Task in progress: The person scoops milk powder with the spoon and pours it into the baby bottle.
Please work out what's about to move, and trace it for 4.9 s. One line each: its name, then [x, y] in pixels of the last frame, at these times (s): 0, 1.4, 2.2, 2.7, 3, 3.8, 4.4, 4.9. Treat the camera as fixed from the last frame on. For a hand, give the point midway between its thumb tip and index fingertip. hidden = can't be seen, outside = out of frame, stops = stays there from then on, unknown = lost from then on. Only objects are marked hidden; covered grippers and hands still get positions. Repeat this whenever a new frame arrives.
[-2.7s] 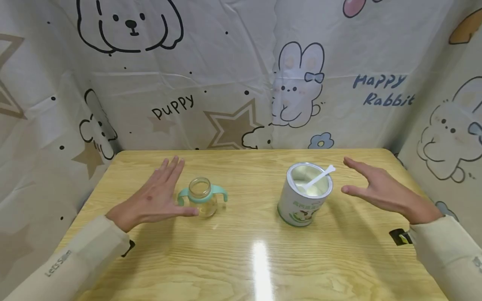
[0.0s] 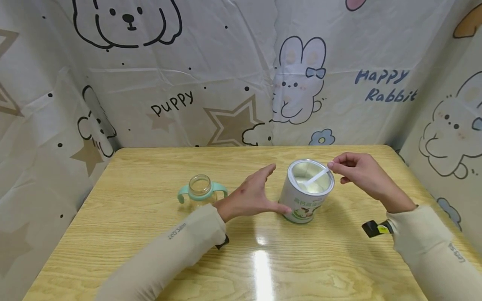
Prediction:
white plastic measuring spoon: [316, 176] [312, 184] [318, 173] [317, 171] [318, 169] [320, 158] [306, 152] [290, 148]
left hand: [282, 185] [302, 184] [300, 183] [295, 183] [286, 182] [265, 173] [244, 168] [225, 171]
right hand: [327, 166] [316, 180] [332, 163] [333, 161] [333, 159] [338, 148] [324, 143] [310, 141]

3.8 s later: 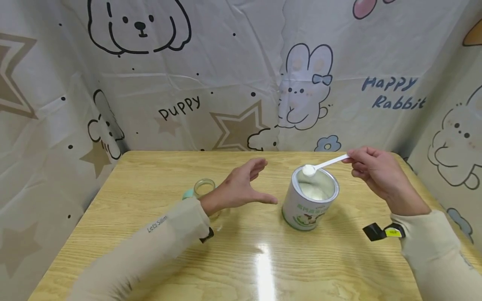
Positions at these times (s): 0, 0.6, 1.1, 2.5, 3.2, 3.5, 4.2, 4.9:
white plastic measuring spoon: [326, 164] [312, 157] [296, 154] [247, 163] [229, 166] [220, 171] [218, 179] [215, 182]
left hand: [271, 178] [249, 172] [230, 175] [206, 192] stops
right hand: [345, 155] [330, 149] [316, 146] [267, 154] [248, 158] [238, 162] [228, 168] [228, 174]

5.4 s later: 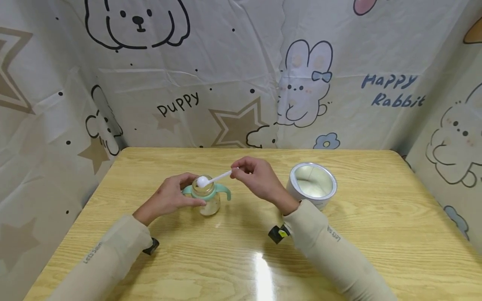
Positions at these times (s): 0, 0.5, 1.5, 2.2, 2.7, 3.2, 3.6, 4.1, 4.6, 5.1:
white plastic measuring spoon: [215, 179] [217, 174] [259, 161] [289, 156] [306, 156] [322, 161] [330, 169] [326, 177] [317, 178] [309, 179]
left hand: [206, 190] [204, 187] [215, 174] [233, 174] [248, 177] [263, 178] [276, 181] [292, 187] [303, 187] [303, 185]
right hand: [232, 171] [236, 164] [276, 149] [308, 145] [326, 148] [342, 151] [350, 160] [342, 168] [326, 170] [303, 174]

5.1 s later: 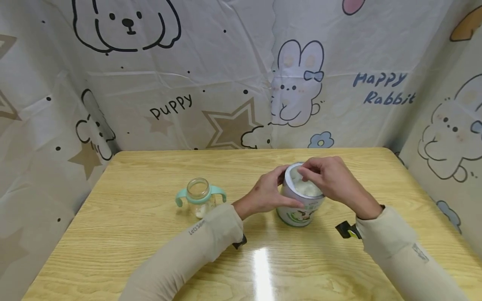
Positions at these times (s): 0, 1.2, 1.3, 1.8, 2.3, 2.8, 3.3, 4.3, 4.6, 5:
white plastic measuring spoon: [304, 178] [318, 175] [318, 175] [320, 173] [323, 166] [323, 161] [317, 157] [292, 153] [284, 153] [273, 154]
right hand: [298, 174] [334, 163] [334, 163] [336, 162] [338, 157] [339, 151] [333, 146] [311, 142] [303, 142] [292, 143]

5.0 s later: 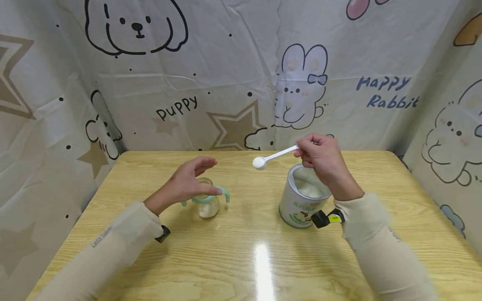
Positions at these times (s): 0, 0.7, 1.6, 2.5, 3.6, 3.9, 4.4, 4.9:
white plastic measuring spoon: [276, 156] [251, 157] [226, 166] [216, 177] [215, 180] [215, 181] [218, 177] [226, 170]
left hand: [219, 175] [211, 185] [208, 191] [208, 191] [207, 191] [207, 191] [207, 192] [209, 186]
right hand: [295, 145] [271, 147] [247, 156] [232, 167] [232, 173] [232, 174] [237, 167] [245, 162]

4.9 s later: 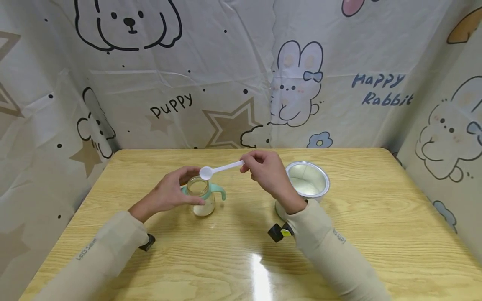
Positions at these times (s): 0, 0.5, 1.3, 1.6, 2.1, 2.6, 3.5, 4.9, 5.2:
white plastic measuring spoon: [222, 168] [238, 161] [270, 154] [281, 154] [300, 157] [313, 161] [317, 176] [312, 180] [313, 177]
left hand: [204, 184] [211, 177] [231, 170] [240, 170] [254, 170] [269, 175] [289, 181] [297, 182] [297, 182]
right hand: [241, 160] [257, 153] [290, 147] [300, 148] [320, 149] [333, 153] [331, 164] [316, 166] [323, 163]

